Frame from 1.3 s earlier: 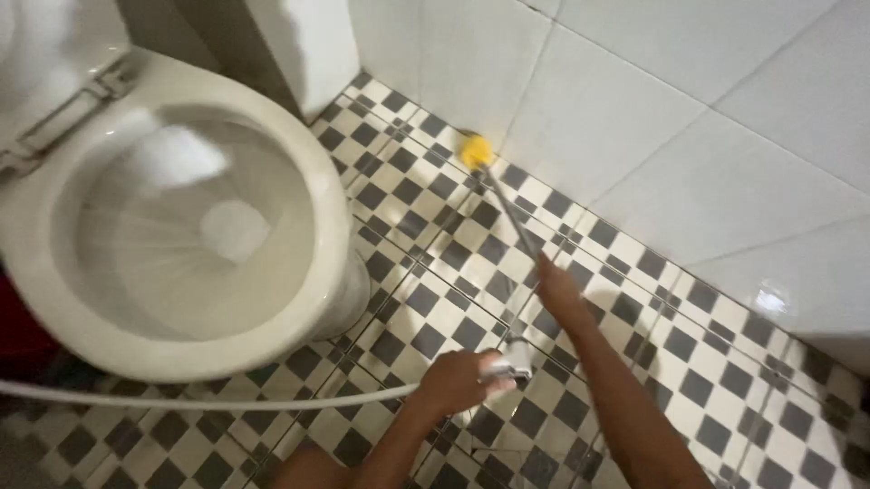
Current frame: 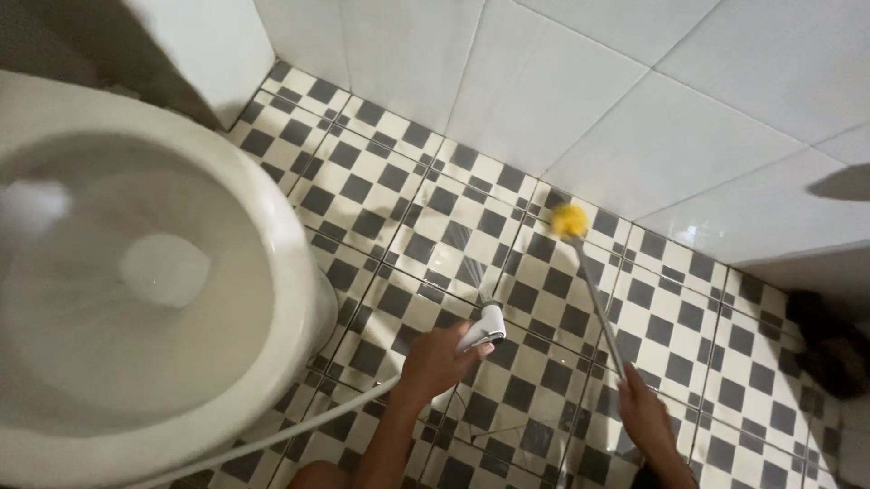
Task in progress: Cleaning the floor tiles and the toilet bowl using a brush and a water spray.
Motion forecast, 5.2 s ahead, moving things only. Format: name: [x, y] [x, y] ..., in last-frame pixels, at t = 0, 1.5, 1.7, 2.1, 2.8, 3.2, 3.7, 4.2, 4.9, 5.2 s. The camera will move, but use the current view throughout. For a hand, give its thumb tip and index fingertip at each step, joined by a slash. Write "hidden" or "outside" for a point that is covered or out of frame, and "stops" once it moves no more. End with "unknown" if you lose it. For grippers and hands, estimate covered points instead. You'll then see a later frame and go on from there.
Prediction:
yellow toilet brush with metal handle: [598, 302] [437, 202] [453, 207] [697, 325] [705, 365] [711, 368] [596, 293] [528, 267] [484, 343] [469, 248]
white bidet sprayer with hose: [476, 333] [485, 333] [486, 338] [495, 357] [531, 381] [519, 343] [501, 319] [482, 301] [453, 297] [439, 306]
left hand: [489, 347]/[471, 342] [507, 353]/[478, 339] [507, 359]/[478, 349] [511, 384]/[484, 360] [522, 403]/[527, 395] [506, 364]/[509, 370] [519, 339]/[489, 332] [505, 315]/[477, 314] [477, 303]/[451, 312] [461, 312]/[437, 321]
right hand: [623, 385]/[628, 365] [459, 257]/[462, 241] [492, 268]/[489, 242] [713, 405]/[721, 379] [680, 431]/[695, 412] [677, 432]/[692, 419] [597, 371]/[610, 345] [545, 347]/[550, 322] [541, 426]/[522, 399] [502, 320]/[503, 295]

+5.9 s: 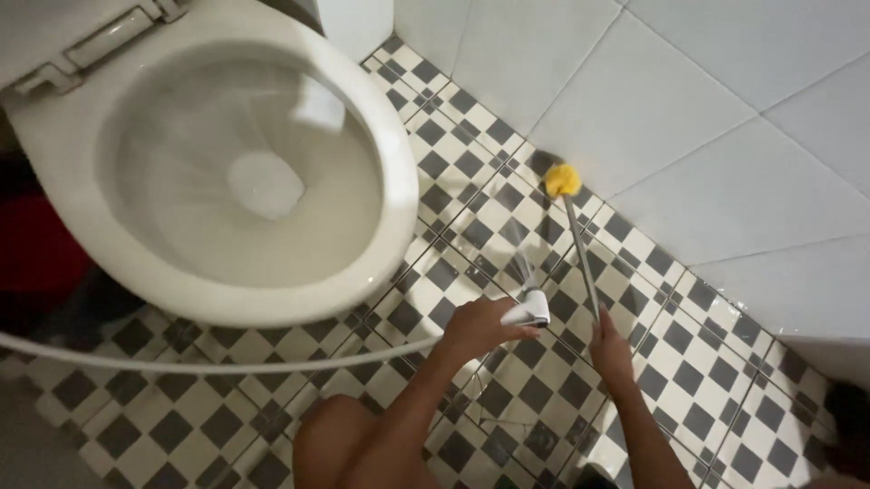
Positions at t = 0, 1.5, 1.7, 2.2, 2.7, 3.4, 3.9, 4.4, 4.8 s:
yellow toilet brush with metal handle: [583, 258] [534, 206] [499, 221] [434, 227] [577, 270] [581, 258] [580, 289] [578, 254] [571, 252]
white bidet sprayer with hose: [522, 312] [481, 287] [478, 285] [470, 280] [490, 298] [501, 315] [501, 304] [498, 312] [498, 315]
left hand: [535, 332]/[510, 319] [509, 300]/[475, 300] [503, 299]/[469, 297] [491, 296]/[459, 294] [510, 319]/[481, 311] [516, 341]/[493, 323] [515, 328]/[489, 317] [512, 336]/[484, 325] [515, 340]/[488, 327]
right hand: [595, 323]/[602, 306] [564, 268]/[563, 246] [533, 289]/[535, 261] [476, 279]/[472, 276] [595, 338]/[597, 322] [583, 327]/[590, 314] [582, 363]/[591, 347] [573, 310]/[578, 310] [566, 318]/[578, 295]

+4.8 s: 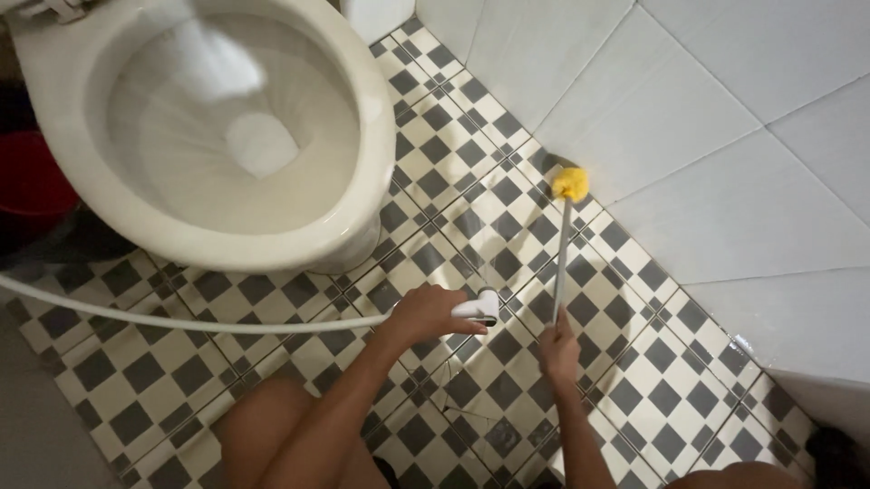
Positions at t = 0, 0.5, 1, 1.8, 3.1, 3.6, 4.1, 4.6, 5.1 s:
yellow toilet brush with metal handle: [563, 258] [526, 214] [520, 244] [459, 239] [440, 190] [441, 202] [543, 220] [480, 224] [480, 252]
white bidet sprayer with hose: [472, 308] [464, 292] [467, 290] [447, 272] [465, 315] [456, 305] [455, 293] [447, 278] [448, 276]
left hand: [483, 335]/[462, 319] [482, 312]/[451, 303] [480, 315]/[452, 302] [470, 289]/[445, 286] [479, 344]/[452, 324] [472, 331]/[443, 317] [473, 319]/[441, 307] [466, 299]/[440, 293] [464, 293]/[438, 291]
right hand: [548, 324]/[563, 303] [536, 276]/[541, 253] [536, 316]/[543, 300] [485, 330]/[488, 305] [450, 251]/[454, 230] [467, 274]/[467, 247] [551, 293]/[559, 268] [504, 293]/[507, 273] [513, 318]/[515, 321]

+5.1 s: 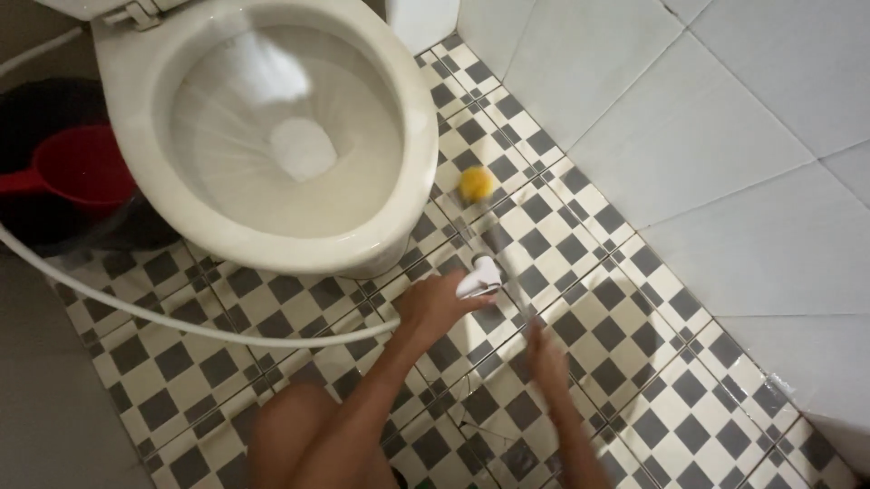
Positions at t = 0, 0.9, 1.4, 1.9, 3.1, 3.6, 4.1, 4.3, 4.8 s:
yellow toilet brush with metal handle: [504, 264] [556, 281] [553, 229] [520, 256] [573, 299] [493, 298] [468, 329] [502, 248] [466, 321]
left hand: [491, 301]/[464, 297] [501, 314]/[471, 304] [501, 310]/[474, 294] [500, 319]/[470, 307] [492, 308]/[464, 303] [494, 316]/[468, 305] stops
right hand: [533, 332]/[536, 335] [558, 366]/[572, 344] [557, 293]/[564, 280] [538, 329]/[547, 311] [588, 380]/[594, 368] [523, 368]/[530, 352] [496, 399]/[502, 374] [526, 311]/[523, 298] [500, 379]/[498, 349]

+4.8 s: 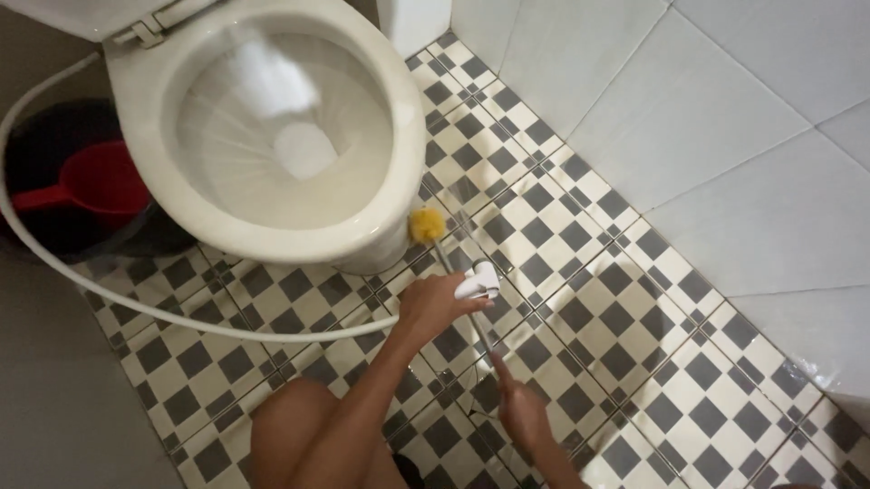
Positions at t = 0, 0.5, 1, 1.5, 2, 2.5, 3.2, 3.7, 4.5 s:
yellow toilet brush with metal handle: [470, 312] [555, 311] [563, 233] [548, 278] [481, 198] [497, 226] [581, 260] [372, 202] [286, 53]
white bidet sprayer with hose: [474, 285] [500, 330] [530, 368] [520, 330] [477, 288] [476, 333] [344, 472] [205, 309] [311, 167]
left hand: [491, 306]/[473, 296] [508, 356]/[490, 340] [531, 404]/[519, 372] [532, 365]/[506, 344] [499, 305]/[468, 300] [494, 365]/[461, 353] outside/[342, 458] [241, 358]/[201, 336] [360, 146]/[315, 211]
right hand: [506, 368]/[503, 339] [563, 400]/[577, 368] [553, 284]/[567, 263] [565, 366]/[571, 336] [506, 264]/[508, 239] [535, 299]/[532, 274] [682, 389]/[665, 354] [537, 276]/[498, 241] [348, 85]/[351, 93]

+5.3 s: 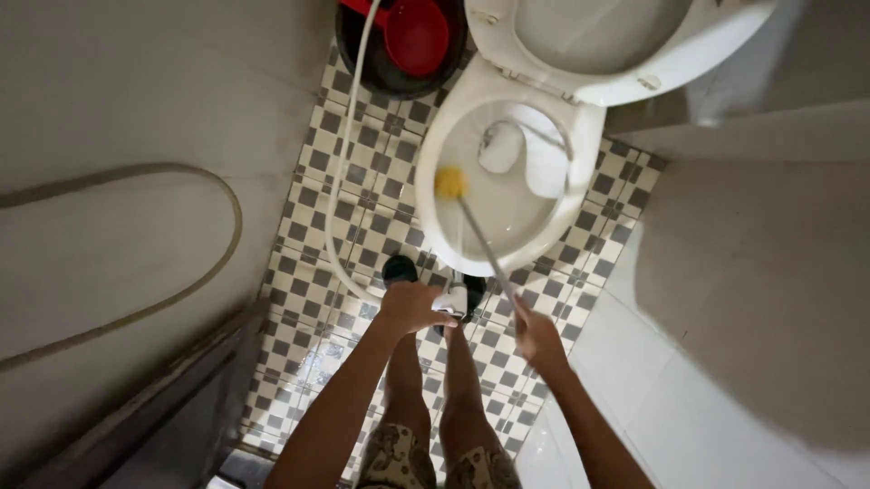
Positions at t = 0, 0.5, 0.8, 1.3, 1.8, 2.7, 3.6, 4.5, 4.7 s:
yellow toilet brush with metal handle: [487, 250] [568, 210] [545, 275] [602, 194] [546, 278] [479, 228] [540, 202] [470, 215] [465, 260]
white bidet sprayer with hose: [447, 302] [467, 308] [478, 310] [476, 322] [481, 311] [443, 287] [456, 280] [435, 287] [409, 286]
left hand: [455, 326]/[435, 301] [476, 335]/[449, 313] [483, 342]/[459, 317] [478, 351]/[458, 327] [479, 340]/[470, 309] [449, 312]/[432, 286] [463, 301]/[443, 275] [443, 306]/[422, 284] [415, 305]/[401, 284]
right hand: [514, 317]/[517, 294] [610, 251]/[602, 220] [588, 315]/[583, 291] [654, 234]/[673, 239] [589, 342]/[588, 317] [509, 292]/[513, 278] [533, 264]/[540, 253] [476, 279]/[483, 265] [485, 329]/[492, 311]

